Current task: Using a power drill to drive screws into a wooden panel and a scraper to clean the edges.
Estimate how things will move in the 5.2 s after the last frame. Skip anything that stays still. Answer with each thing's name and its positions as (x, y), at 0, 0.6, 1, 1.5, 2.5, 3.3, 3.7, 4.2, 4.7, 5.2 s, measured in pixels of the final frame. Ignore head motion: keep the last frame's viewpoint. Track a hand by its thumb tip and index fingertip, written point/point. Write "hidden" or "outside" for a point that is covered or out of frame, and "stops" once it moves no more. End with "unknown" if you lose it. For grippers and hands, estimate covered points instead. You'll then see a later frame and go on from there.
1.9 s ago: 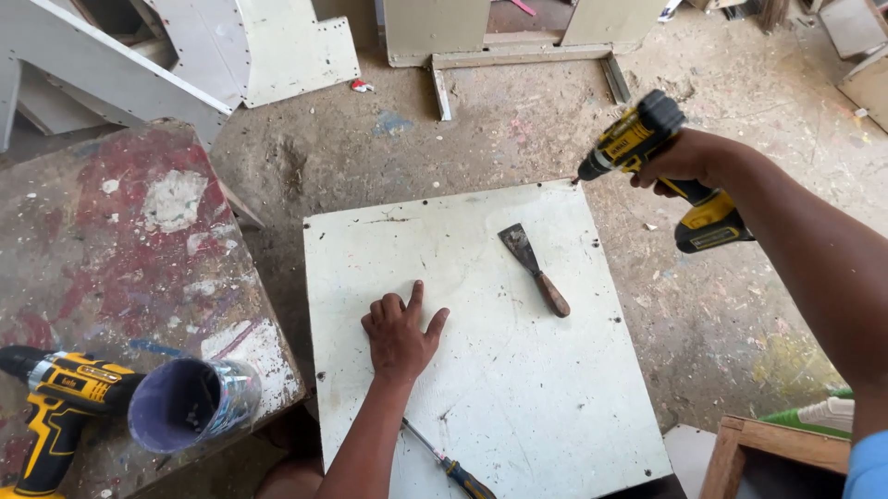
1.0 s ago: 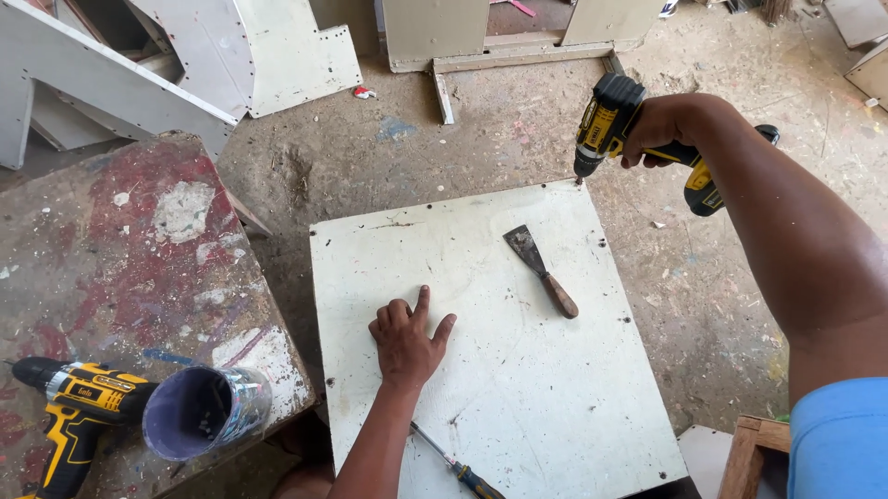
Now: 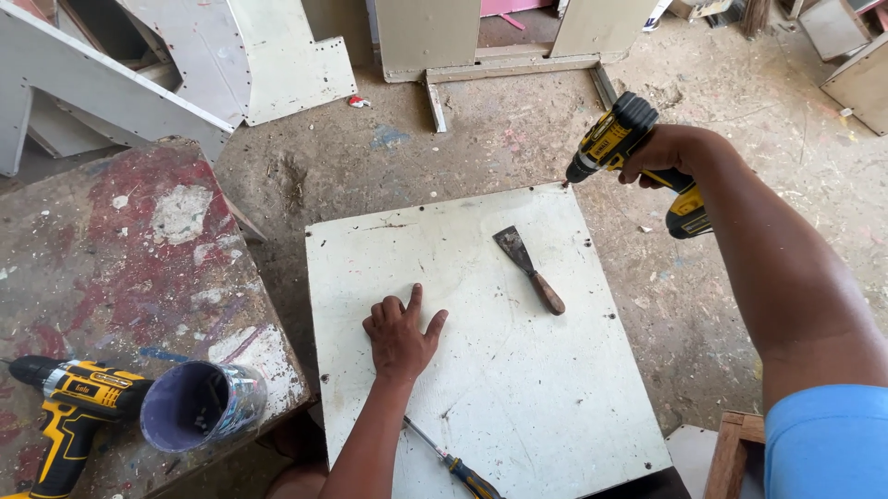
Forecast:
yellow and black DeWalt cordless drill: (635, 152) (638, 149) (606, 155) (602, 154) (607, 151) (572, 126) (607, 152) (595, 155) (601, 152) (603, 147)
right hand: (623, 182)/(622, 164) (610, 166)/(616, 144) (578, 166)/(595, 140) (575, 164)/(589, 138) (577, 164)/(587, 157) (562, 159)/(560, 145) (576, 167)/(585, 166) (590, 184)/(582, 170) (588, 180)/(583, 164) (593, 174)/(585, 166)

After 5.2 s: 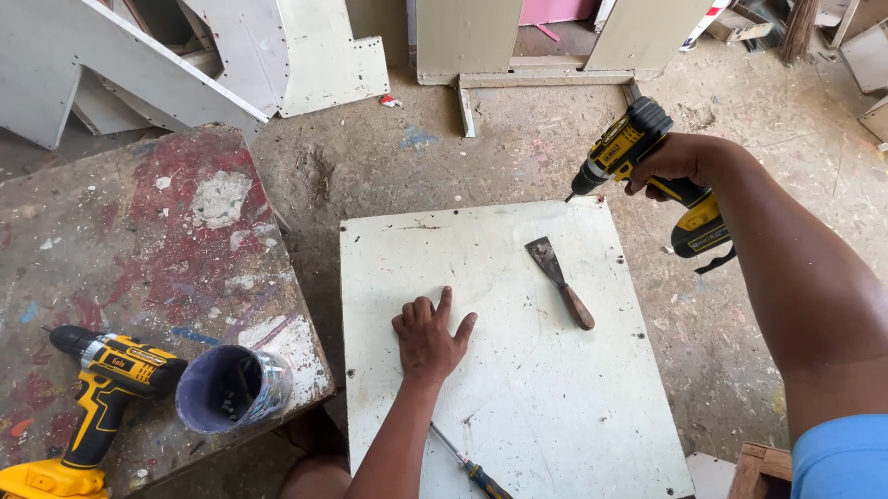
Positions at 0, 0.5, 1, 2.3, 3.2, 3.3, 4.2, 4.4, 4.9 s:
yellow and black DeWalt cordless drill: (647, 164) (649, 162) (649, 160) (589, 397) stops
metal scraper with wooden handle: (561, 283) (561, 283) (561, 283) (561, 283) (561, 283) (555, 274) (588, 217) (583, 219) (583, 193)
left hand: (473, 318)/(446, 291) (474, 318)/(447, 291) (474, 318)/(447, 290) (499, 222)/(487, 209) (546, 149)/(540, 157) (467, 193)/(462, 199) (411, 206)/(410, 215) (420, 196)/(417, 207) (432, 198)/(428, 209)
right hand: (633, 190)/(624, 181) (633, 191)/(626, 182) (635, 190)/(627, 179) (579, 404)/(560, 383) (595, 290)/(607, 282) (543, 277)/(565, 260) (579, 200)/(575, 213) (568, 213)/(570, 225) (583, 192)/(586, 197)

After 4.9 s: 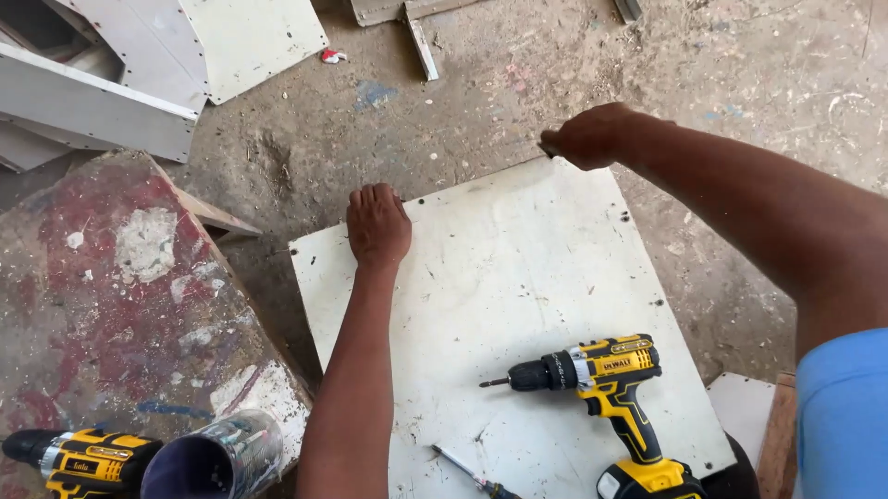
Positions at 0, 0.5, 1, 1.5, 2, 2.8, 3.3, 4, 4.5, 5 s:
metal scraper with wooden handle: (572, 144) (563, 187) (575, 153) (599, 177) (602, 152) (585, 168) (616, 147) (590, 191) (574, 160) (560, 248)
right hand: (571, 145)/(576, 148) (554, 158)/(555, 159) (564, 160)/(570, 162) (571, 151)/(572, 157) (565, 158)/(572, 156) (565, 165)/(572, 164) (576, 164)/(567, 164) (563, 158)/(560, 170) (557, 154)/(569, 158) (523, 204)/(528, 216)

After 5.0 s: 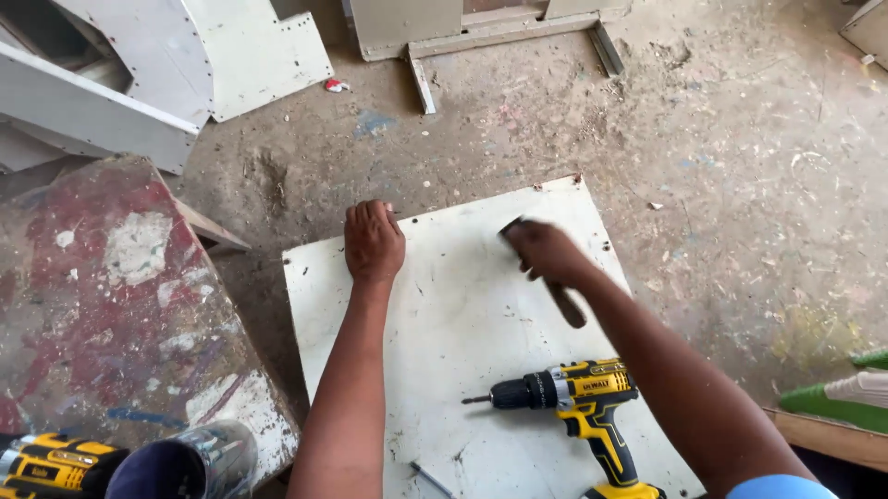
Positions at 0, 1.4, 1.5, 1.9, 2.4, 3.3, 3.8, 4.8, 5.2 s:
yellow and black DeWalt cordless drill: (587, 410) (587, 410) (587, 410) (588, 418) (671, 427) (652, 441) (615, 439) (638, 266) (631, 252)
metal scraper with wooden handle: (544, 272) (522, 295) stops
left hand: (383, 208)/(384, 220) (371, 212)/(372, 204) (371, 215)/(372, 202) (389, 235)/(391, 229) (501, 287)/(508, 290) (527, 289)/(526, 297) (545, 276)/(544, 290) (551, 208)/(543, 197) (549, 203)/(540, 192)
right hand: (511, 229)/(515, 241) (590, 337)/(607, 300) (596, 382)/(635, 345) (573, 445)/(587, 433) (655, 430)/(643, 417) (621, 453)/(635, 421) (619, 447)/(626, 380) (605, 273)/(610, 266) (604, 266)/(609, 261)

